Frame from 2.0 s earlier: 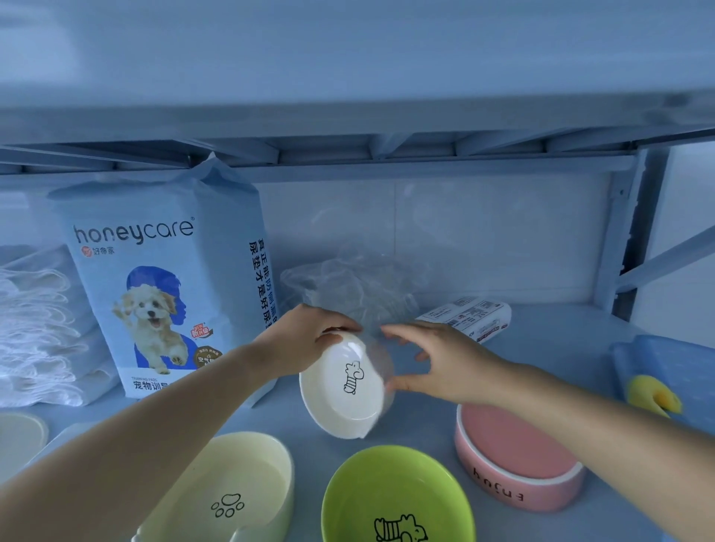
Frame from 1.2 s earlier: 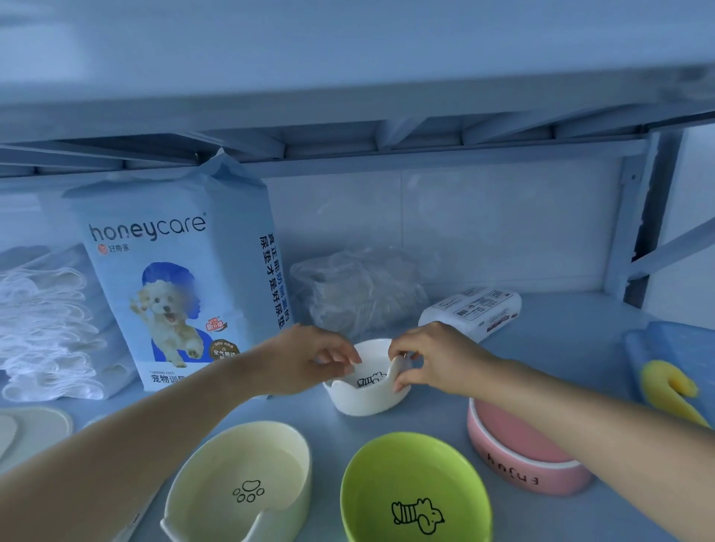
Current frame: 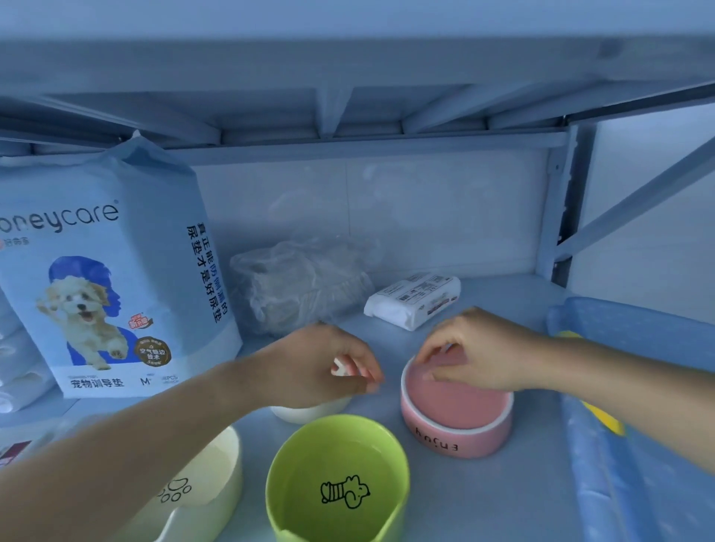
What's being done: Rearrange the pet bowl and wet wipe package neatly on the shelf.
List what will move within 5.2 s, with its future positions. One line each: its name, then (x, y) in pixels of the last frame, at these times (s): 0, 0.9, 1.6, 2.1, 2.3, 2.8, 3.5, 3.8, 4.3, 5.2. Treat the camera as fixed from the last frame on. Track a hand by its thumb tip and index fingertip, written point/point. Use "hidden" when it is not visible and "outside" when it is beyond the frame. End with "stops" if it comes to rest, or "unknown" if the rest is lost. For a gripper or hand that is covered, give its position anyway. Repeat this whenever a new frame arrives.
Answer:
pink pet bowl: (457, 405) (460, 398) (445, 375) (443, 354) (450, 364) (436, 367) (427, 382) (437, 386) stops
left hand: (376, 385)/(384, 383) (481, 442)/(476, 381) (453, 411)/(453, 363) (445, 388)/(443, 342) (447, 348)/(454, 319) (418, 320)/(439, 321) (411, 353)/(424, 332) (423, 360)/(448, 348) (442, 386)/(452, 387) (270, 275)/(285, 258)
right hand: (421, 375)/(409, 365) (491, 420)/(453, 365) (459, 375)/(445, 351) (472, 371)/(448, 310) (485, 370)/(460, 302) (502, 374)/(480, 365) (489, 378)/(486, 384) (486, 383)/(483, 391) (482, 399)/(463, 380) (338, 278)/(331, 273)

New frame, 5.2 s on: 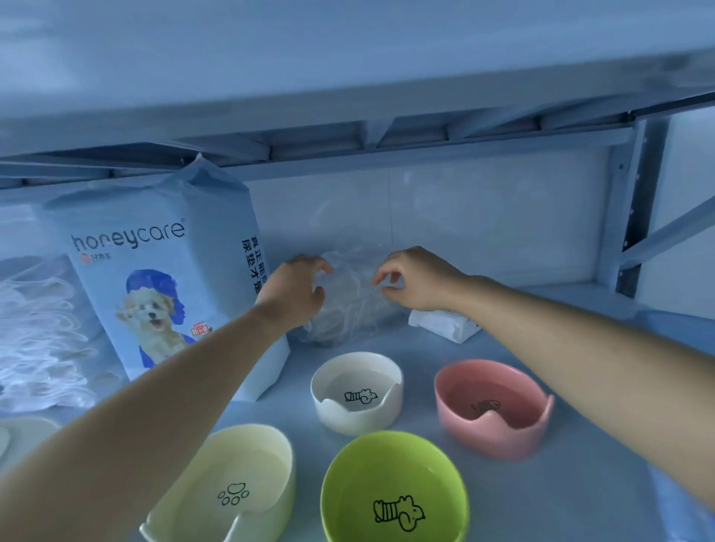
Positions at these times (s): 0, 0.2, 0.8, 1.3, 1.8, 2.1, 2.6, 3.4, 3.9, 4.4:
small white wet wipe pack: (449, 322) (449, 322) (449, 322) (449, 322) (449, 322) (456, 312) (456, 316) (473, 321) (472, 305) (462, 304)
left hand: (316, 286)/(330, 269) (303, 298)/(311, 278) (318, 299)/(333, 283) (323, 295)/(325, 288) (368, 289)/(363, 280) (371, 289)/(368, 279) (377, 300)/(373, 264) (450, 320)/(457, 291) (453, 262)/(453, 248) (441, 288)/(456, 259)
right hand: (383, 289)/(375, 284) (365, 300)/(354, 272) (361, 301)/(353, 276) (349, 304)/(347, 287) (393, 286)/(383, 272) (438, 325)/(442, 299) (466, 334)/(450, 315) (501, 317)/(473, 304) (493, 297)/(482, 258) (482, 271)/(473, 250)

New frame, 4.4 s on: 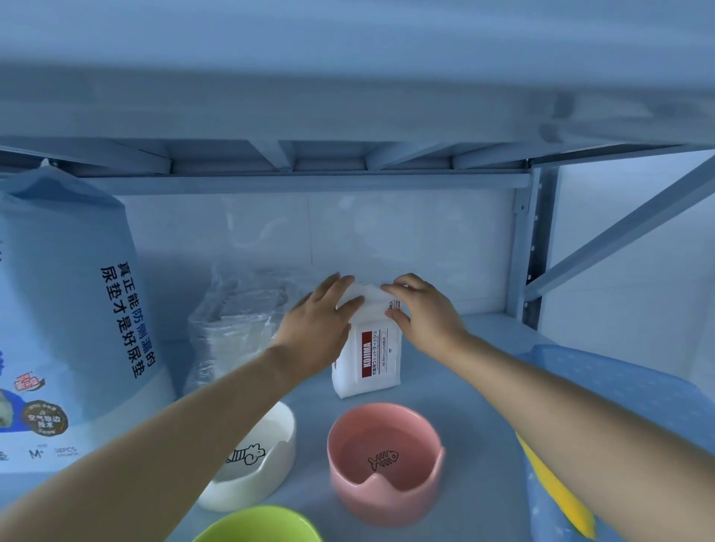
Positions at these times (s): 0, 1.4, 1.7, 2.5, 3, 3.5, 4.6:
small white wet wipe pack: (368, 342) (371, 349) (370, 354) (366, 369) stops
folded blue dotted mat with yellow banana: (626, 441) (626, 441) (626, 441) (626, 441) (626, 441) (626, 441) (584, 456)
left hand: (346, 325)/(363, 294) (361, 350)/(363, 305) (358, 372)/(368, 335) (361, 378)/(363, 352) (380, 370)/(374, 341) outside/(441, 487) outside
right hand: (389, 306)/(381, 284) (385, 327)/(374, 291) (379, 350)/(370, 316) (382, 365)/(378, 345) (395, 371)/(388, 353) outside/(450, 541) outside

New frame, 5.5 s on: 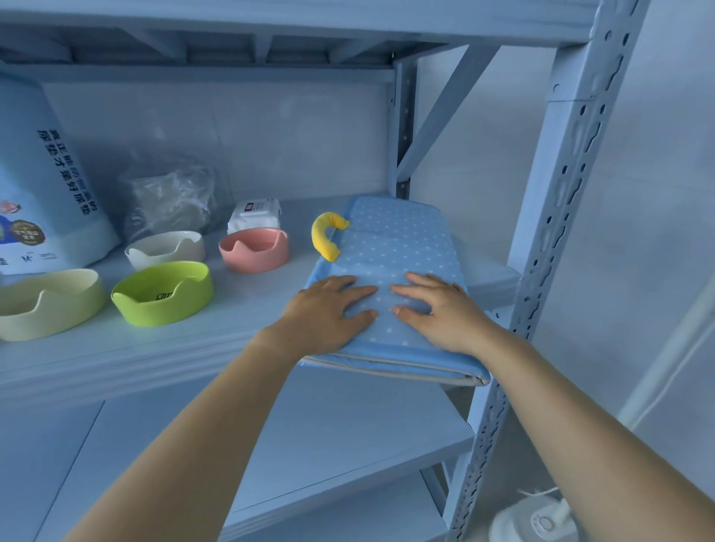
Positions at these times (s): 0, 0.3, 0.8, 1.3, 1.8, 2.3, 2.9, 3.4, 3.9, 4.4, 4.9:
folded blue dotted mat with yellow banana: (391, 279) (393, 280) (400, 284) (395, 280) (414, 267) (405, 260) (395, 250) (357, 245) (362, 257) (405, 262) (405, 263)
left hand: (375, 309)/(377, 281) (356, 312)/(358, 302) (339, 345)/(360, 314) (385, 349)/(382, 309) (483, 339)/(462, 296) (480, 347)/(463, 277) (471, 313)/(460, 261) (396, 297)/(404, 252) (392, 242)/(383, 235) (443, 258)/(438, 239) (444, 260)/(437, 241)
right hand: (392, 306)/(389, 282) (386, 334)/(384, 305) (357, 398)/(378, 315) (415, 386)/(402, 311) (508, 361)/(478, 296) (505, 329)/(478, 276) (494, 297)/(472, 263) (430, 285)/(415, 247) (400, 245)/(393, 234) (454, 255)/(443, 240) (455, 256)/(444, 241)

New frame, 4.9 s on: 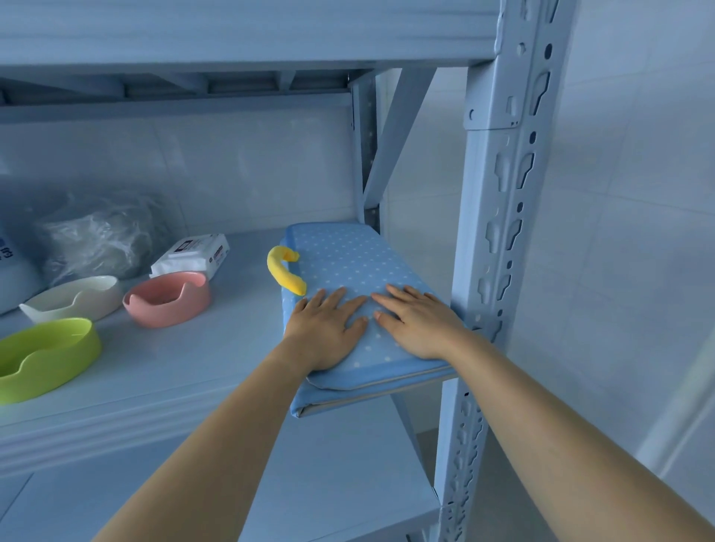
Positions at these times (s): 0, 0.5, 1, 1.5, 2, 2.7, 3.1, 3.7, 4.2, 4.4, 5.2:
left hand: (364, 316)/(364, 290) (350, 315)/(356, 300) (338, 325)/(351, 317) (332, 366)/(331, 342) (254, 365)/(258, 340) outside outside outside (102, 239)/(114, 235) (135, 243)/(146, 237) (172, 261)/(189, 242)
right hand: (376, 311)/(372, 289) (386, 309)/(382, 304) (375, 311)/(368, 306) (362, 343)/(360, 341) (284, 352)/(278, 342) (12, 382)/(14, 375) outside (1, 277)/(2, 277) (138, 235)/(136, 235) (169, 232)/(169, 230) (178, 257)/(183, 250)

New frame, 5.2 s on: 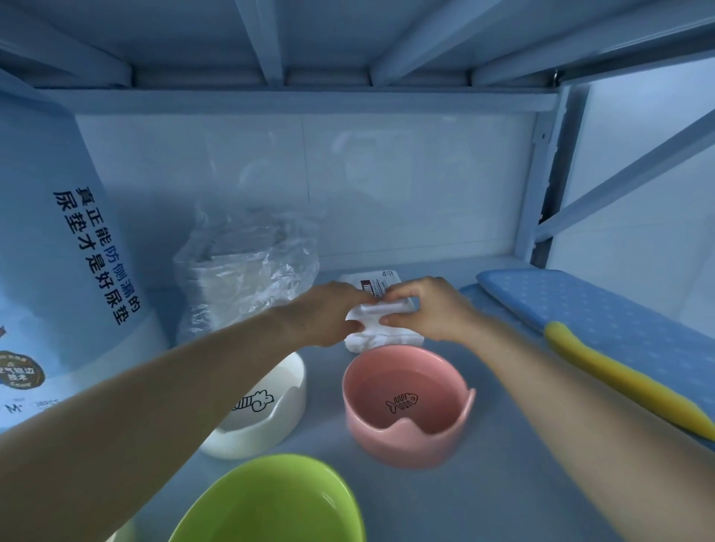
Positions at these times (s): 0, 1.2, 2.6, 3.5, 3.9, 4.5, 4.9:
small white wet wipe pack: (378, 311) (403, 307) (410, 288) (402, 270) (407, 271) stops
left hand: (365, 323)/(381, 293) (364, 316)/(389, 312) (368, 310)/(399, 289) (365, 300)/(394, 272) (368, 309)/(387, 276) (336, 314)/(345, 290) (121, 423)/(155, 375)
right hand: (379, 320)/(378, 307) (413, 322)/(412, 302) (452, 315)/(426, 286) (438, 307)/(420, 271) (427, 303)/(418, 279) (366, 295)/(355, 295) (175, 382)/(167, 370)

